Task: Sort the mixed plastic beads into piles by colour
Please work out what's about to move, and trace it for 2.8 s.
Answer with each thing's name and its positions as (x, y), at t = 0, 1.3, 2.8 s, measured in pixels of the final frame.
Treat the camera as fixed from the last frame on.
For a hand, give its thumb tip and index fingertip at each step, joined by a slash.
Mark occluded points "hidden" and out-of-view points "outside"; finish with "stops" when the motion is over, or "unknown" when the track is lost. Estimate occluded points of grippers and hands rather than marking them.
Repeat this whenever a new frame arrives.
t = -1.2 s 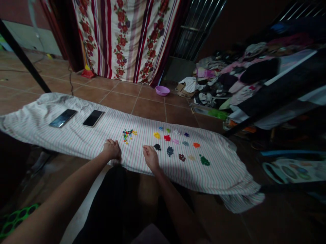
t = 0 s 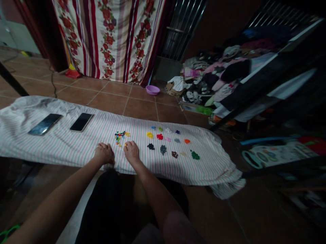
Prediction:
yellow bead: (126, 144) (152, 134) hidden
right hand: (126, 146)/(125, 145) (154, 135)/(152, 133) (125, 136)/(123, 135)

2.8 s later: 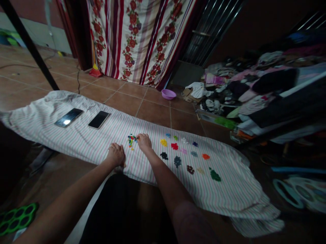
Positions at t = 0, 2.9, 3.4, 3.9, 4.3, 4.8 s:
dark green bead: (137, 138) (212, 170) hidden hidden hidden hidden
left hand: (126, 166)/(121, 146) (118, 160)/(117, 154) unknown
right hand: (138, 139)/(136, 139) (212, 173)/(211, 169) stops

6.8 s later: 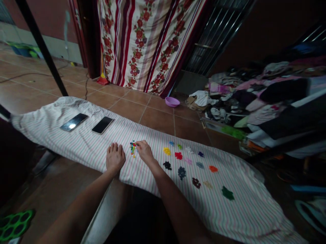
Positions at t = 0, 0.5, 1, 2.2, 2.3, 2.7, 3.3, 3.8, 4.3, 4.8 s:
red bead: hidden (135, 144) (156, 146) (179, 150) hidden hidden hidden hidden hidden hidden
brown bead: hidden hidden hidden hidden hidden hidden hidden (138, 145) (140, 146) (157, 160)
right hand: (138, 146)/(135, 145) (137, 145)/(135, 145) (157, 149)/(154, 147) (181, 151)/(176, 149) (179, 149)/(173, 146) (156, 146)/(152, 145) (139, 147)/(138, 147) (140, 147)/(138, 147) (140, 147)/(138, 146) (157, 161)/(155, 159)

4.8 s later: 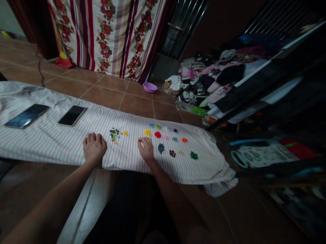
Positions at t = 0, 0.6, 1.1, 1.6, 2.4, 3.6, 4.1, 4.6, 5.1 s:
brown bead: (139, 141) (175, 152) (172, 153) (172, 153) hidden (178, 160) stops
right hand: (139, 142)/(137, 141) (178, 154)/(176, 152) (174, 156)/(171, 153) (176, 158)/(173, 153) (167, 148)/(165, 145) (113, 130)/(111, 129) (112, 131)/(110, 131) stops

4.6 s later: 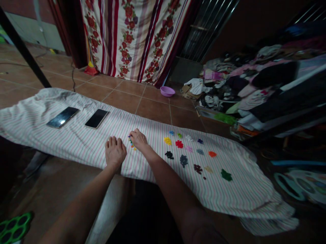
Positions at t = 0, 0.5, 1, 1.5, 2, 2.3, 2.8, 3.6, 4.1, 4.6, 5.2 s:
dark blue bead: hidden (128, 137) (149, 133) (181, 138) (208, 144) (205, 143) hidden hidden hidden hidden hidden
right hand: (132, 137)/(129, 136) (129, 137)/(128, 137) (149, 135)/(147, 133) (183, 140)/(181, 139) (208, 146)/(206, 144) (206, 144)/(203, 142) (207, 145)/(203, 141) (156, 136)/(152, 135) (141, 138)/(137, 137) stops

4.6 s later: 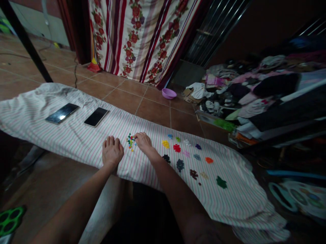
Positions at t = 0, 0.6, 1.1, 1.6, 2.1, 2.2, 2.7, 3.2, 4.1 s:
dark green bead: hidden (136, 138) (148, 145) (188, 160) (227, 186) (229, 187) (226, 180) hidden hidden
right hand: (136, 139)/(134, 139) (138, 140)/(135, 139) (148, 145)/(148, 146) (189, 163)/(187, 160) (230, 192)/(225, 186) (234, 194)/(229, 187) (231, 184)/(224, 178) (227, 183)/(219, 177) (180, 159)/(174, 156)

